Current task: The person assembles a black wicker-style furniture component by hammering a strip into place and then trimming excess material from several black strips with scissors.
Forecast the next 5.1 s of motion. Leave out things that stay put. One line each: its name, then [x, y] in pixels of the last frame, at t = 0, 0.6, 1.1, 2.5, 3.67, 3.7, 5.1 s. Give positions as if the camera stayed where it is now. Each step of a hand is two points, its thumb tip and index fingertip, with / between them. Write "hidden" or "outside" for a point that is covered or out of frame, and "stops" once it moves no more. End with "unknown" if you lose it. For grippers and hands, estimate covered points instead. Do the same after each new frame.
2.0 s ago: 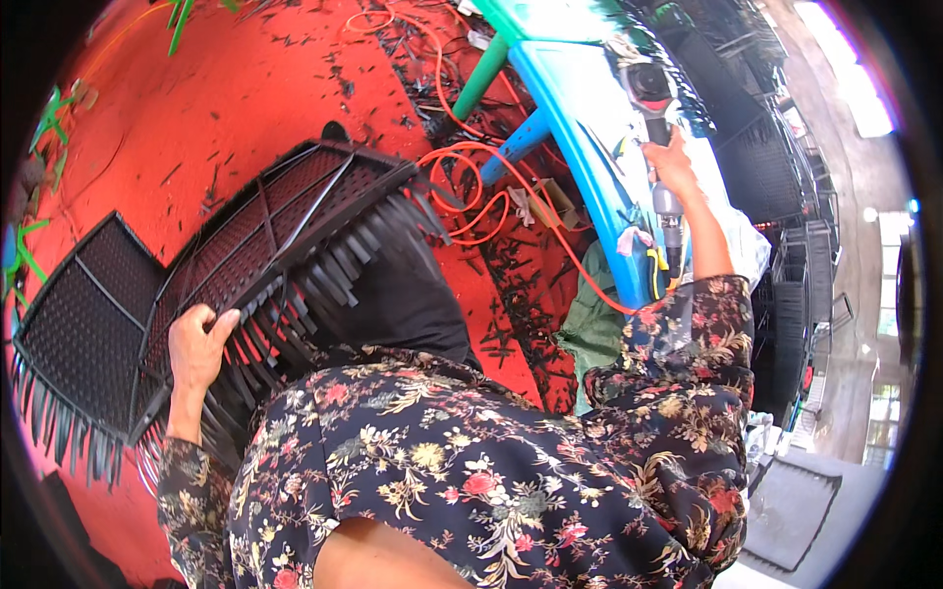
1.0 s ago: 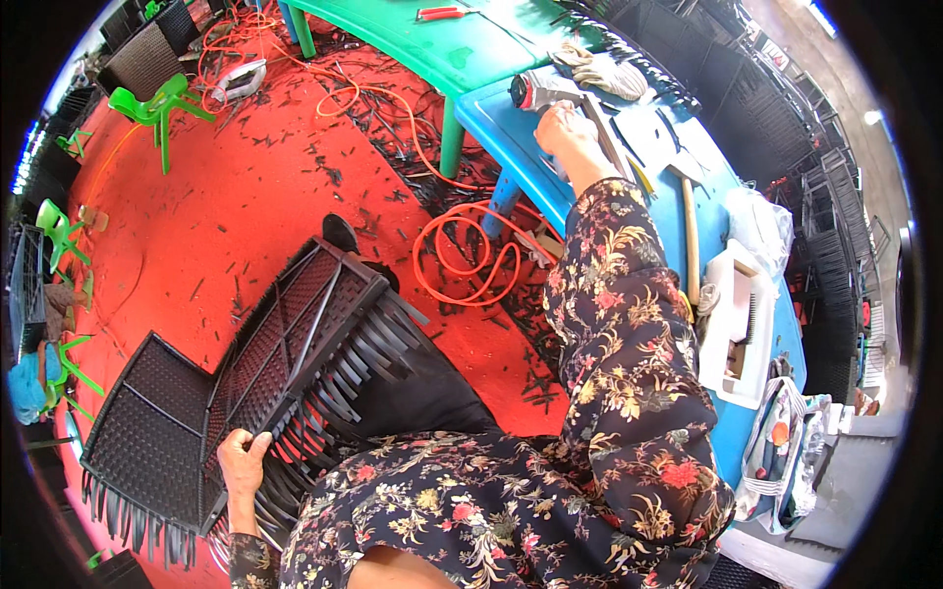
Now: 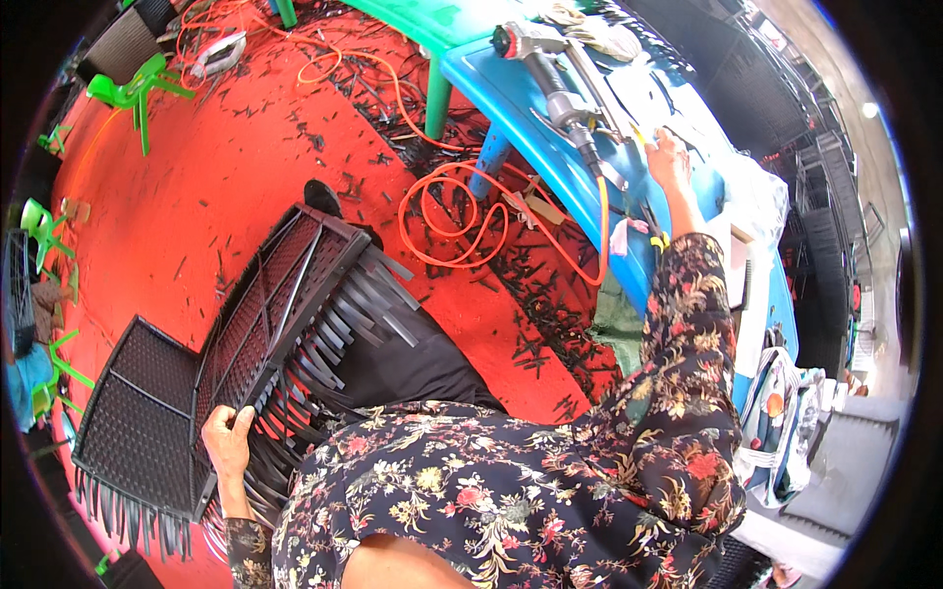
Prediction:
black woven wicker panel with loose strips: [270, 312] [268, 336] [252, 382] [181, 333] [187, 310] [188, 310] [260, 328]
wooden-handled hammer: [678, 184] [707, 199] [218, 421] [132, 455] [206, 344] [208, 345] [495, 285]
left hand: [249, 408]/[231, 426] [270, 401]/[252, 418] [246, 419]/[228, 410] [174, 344]/[169, 343] [170, 342]/[166, 340] [170, 342]/[165, 340] [203, 426]/[192, 417]
right hand: [648, 145]/[653, 133] [727, 185]/[737, 181] [462, 227]/[451, 193] [312, 296]/[282, 265] [355, 273]/[345, 205] [353, 274]/[345, 206] [427, 166]/[414, 143]

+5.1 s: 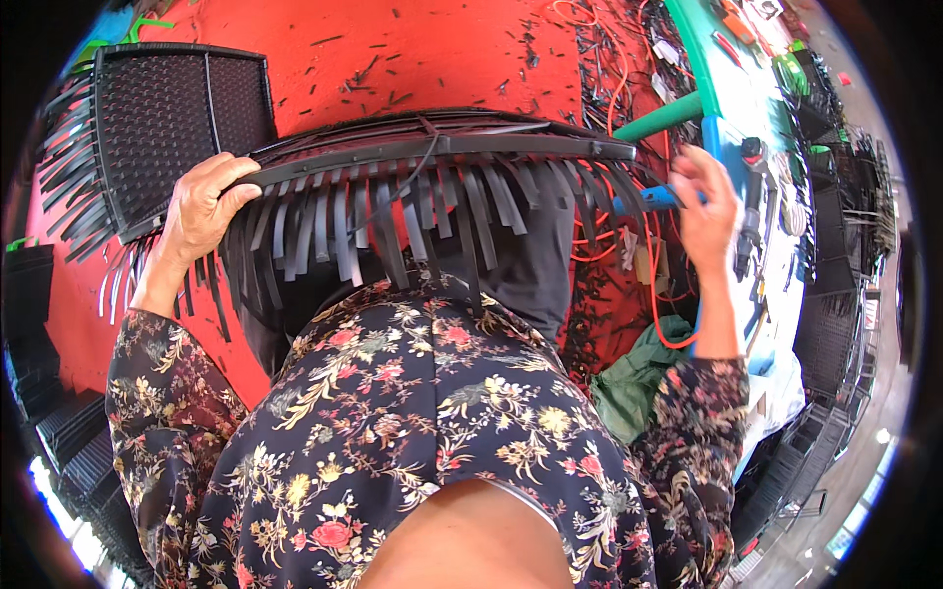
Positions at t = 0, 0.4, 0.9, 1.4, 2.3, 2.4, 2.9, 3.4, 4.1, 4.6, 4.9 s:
black woven wicker panel with loose strips: [420, 147] [439, 143] [391, 122] [391, 140] [392, 142] [394, 142] [375, 150] [304, 162] [311, 175] [317, 163] [321, 160]
left hand: [259, 190]/[252, 170] [255, 190]/[249, 157] [156, 136]/[168, 117] [219, 154]/[233, 122] [495, 50]/[531, 6] [498, 53]/[541, 21] [504, 78]/[493, 62] [511, 130]/[504, 125] [510, 153]/[524, 137] [510, 160]/[534, 145] [506, 163]/[531, 146]
right hand: [679, 174]/[686, 150] [625, 165]/[632, 121] [552, 89]/[559, 68] [539, 91]/[543, 54] [568, 46]/[575, 38] [574, 50]/[588, 40] [611, 76]/[594, 67] [597, 201]/[596, 207] [565, 237]/[587, 227] [543, 257]/[555, 244] [538, 261]/[559, 248]

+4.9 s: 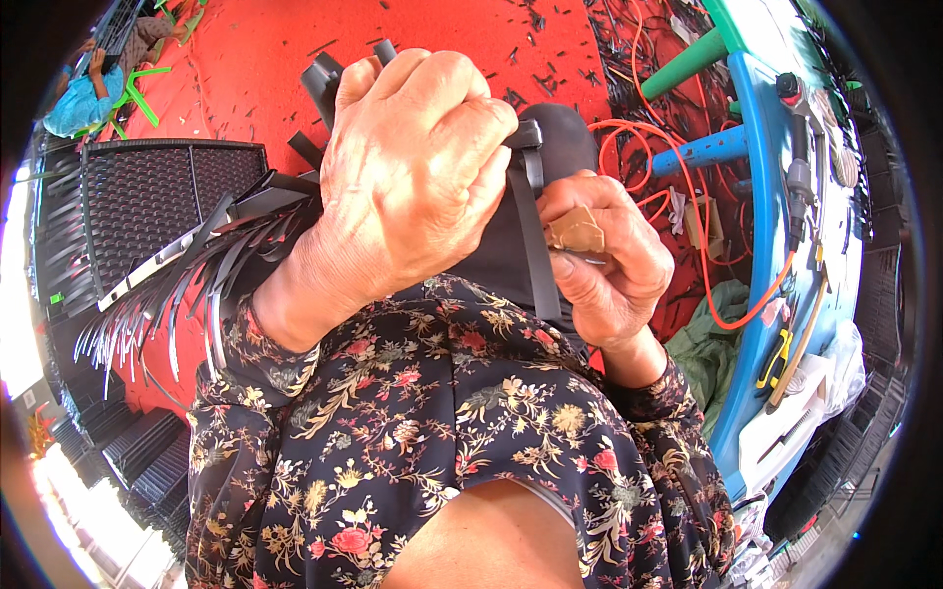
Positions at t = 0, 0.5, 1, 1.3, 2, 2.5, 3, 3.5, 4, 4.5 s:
black woven wicker panel with loose strips: [280, 199] [282, 212] [285, 216] [286, 214] [290, 214] [283, 213] [268, 198] [381, 185] [382, 138] [374, 173]
left hand: [482, 150]/[499, 128] [486, 168]/[500, 144] [480, 164]/[507, 144] [486, 169]/[506, 147] [486, 174]/[511, 153] [488, 178]/[493, 155] [449, 176]/[471, 147] [443, 167]/[454, 136] [428, 154]/[429, 133] [441, 146]/[433, 134]
right hand: [529, 256]/[550, 239] [523, 274]/[541, 256] [532, 189]/[550, 151] [523, 188]/[548, 151] [533, 212]/[558, 171] [524, 167]/[497, 141] [512, 177]/[491, 134] [492, 172]/[479, 133] [490, 147]/[462, 129] [485, 124]/[455, 123]

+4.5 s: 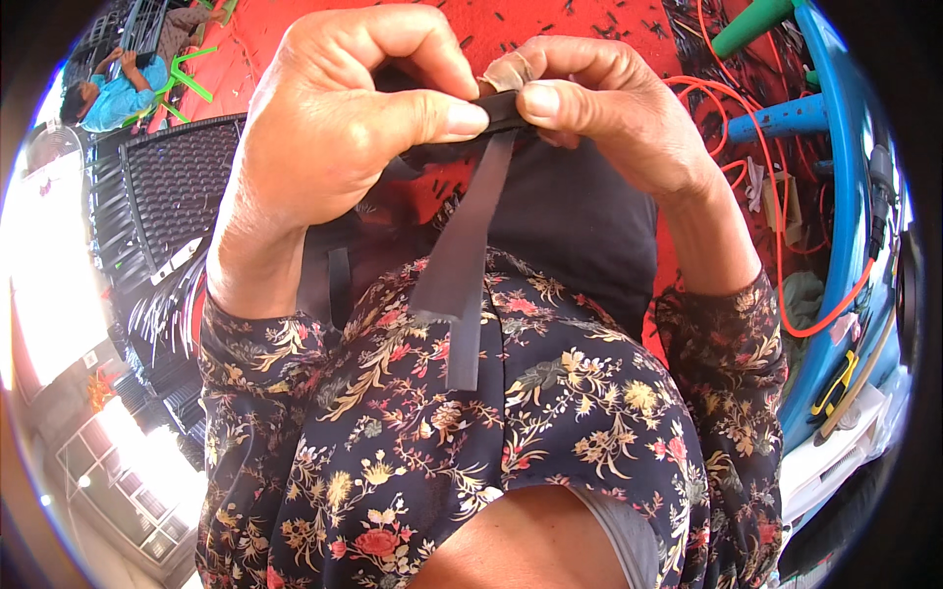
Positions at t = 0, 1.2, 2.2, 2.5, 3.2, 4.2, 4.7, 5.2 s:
black woven wicker panel with loose strips: [398, 155] [288, 199] [301, 173] [513, 104] [515, 108] [316, 149] [316, 146] [322, 153]
left hand: [470, 121]/[460, 107] [472, 220]/[447, 211] [510, 108]/[512, 85] [488, 94]/[488, 71] [472, 98]/[481, 76] [517, 102]/[507, 70] [512, 101]/[502, 68] [514, 110]/[503, 78]
right hand: [522, 92]/[494, 91] [585, 168]/[571, 141] [578, 163]/[580, 162] [629, 169]/[640, 154] [884, 305]/[887, 299] [884, 322]/[890, 309] [702, 262]/[709, 186] [750, 271]/[732, 194]

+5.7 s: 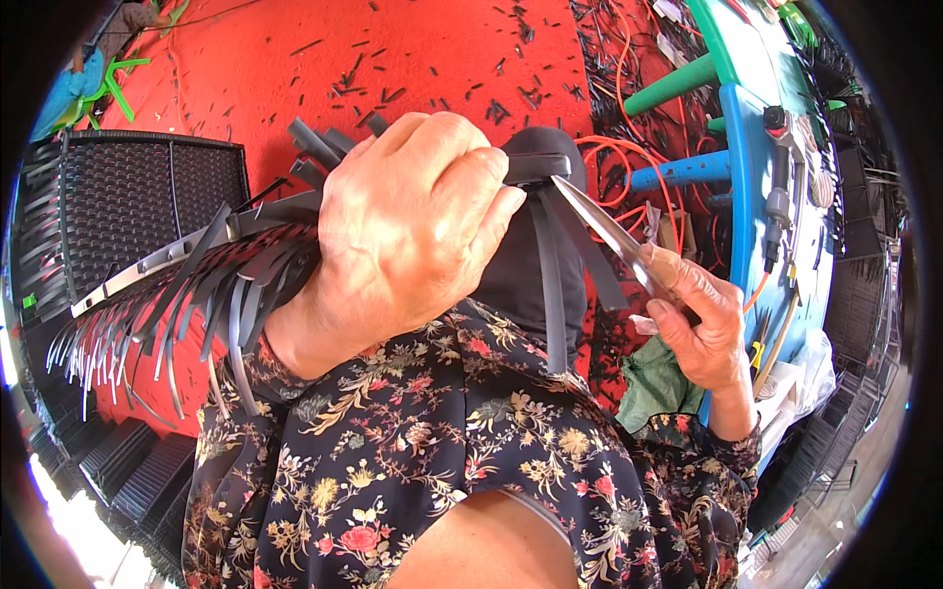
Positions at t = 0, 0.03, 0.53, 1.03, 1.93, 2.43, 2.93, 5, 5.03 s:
black woven wicker panel with loose strips: [295, 214] [295, 213] [300, 211] [298, 214] [294, 219] [296, 218] [298, 216] [264, 189] [265, 182]
pointed metal blade with cloth tie: [616, 239] [612, 237] [594, 223] [620, 233] [613, 236] [621, 231] [599, 238] [589, 186] [587, 175]
right hand: [651, 300]/[645, 249] [648, 298]/[644, 247] [619, 286]/[619, 237] [669, 295]/[656, 245] [653, 293]/[645, 246] [668, 290]/[655, 242] [633, 303]/[631, 250] [593, 181]/[576, 133] [593, 168]/[580, 124]

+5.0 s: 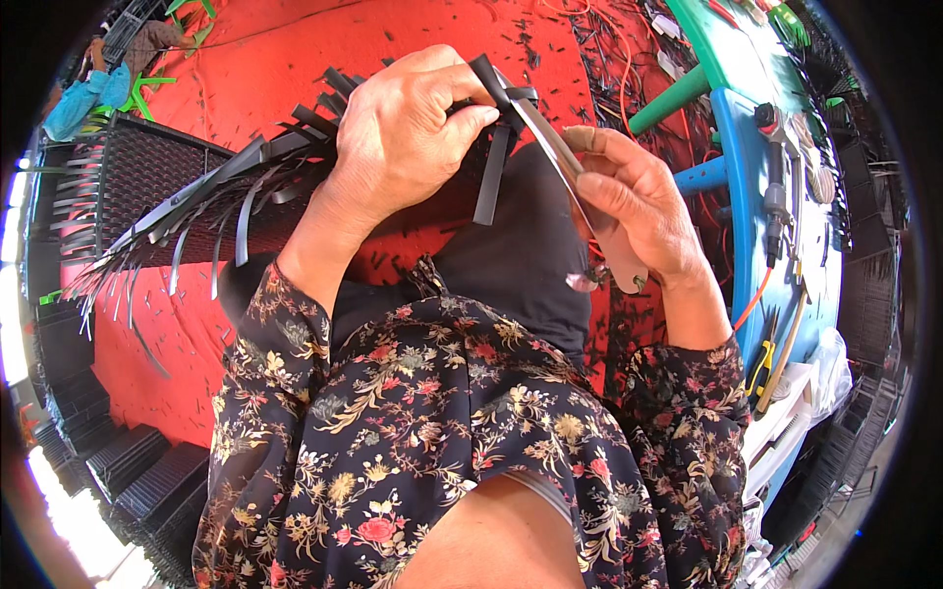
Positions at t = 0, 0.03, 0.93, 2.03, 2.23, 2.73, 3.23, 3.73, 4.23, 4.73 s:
black woven wicker panel with loose strips: [287, 191] [288, 186] [246, 210] [302, 200] [294, 200] [293, 195] [304, 181] [307, 174] [309, 192] [304, 186]
pointed metal blade with cloth tie: [575, 184] [573, 175] hidden [573, 161] [605, 152] [583, 179] [573, 194] [591, 203] [607, 225] [593, 219]
left hand: [487, 114]/[487, 100] [487, 113]/[488, 99] [520, 107]/[528, 82] [503, 78]/[522, 53] [493, 73]/[509, 52] [492, 84]/[515, 60] [510, 104]/[509, 67] [523, 109]/[522, 73] [535, 126]/[539, 89] [517, 115]/[526, 65]
right hand: [576, 178]/[561, 139] [576, 167]/[565, 131] [551, 166]/[553, 157] [497, 163]/[496, 157] [497, 151]/[490, 140] [548, 163]/[545, 144] [578, 89]/[566, 80] [577, 126]/[568, 139] [580, 124]/[580, 151] [550, 110]/[569, 132]

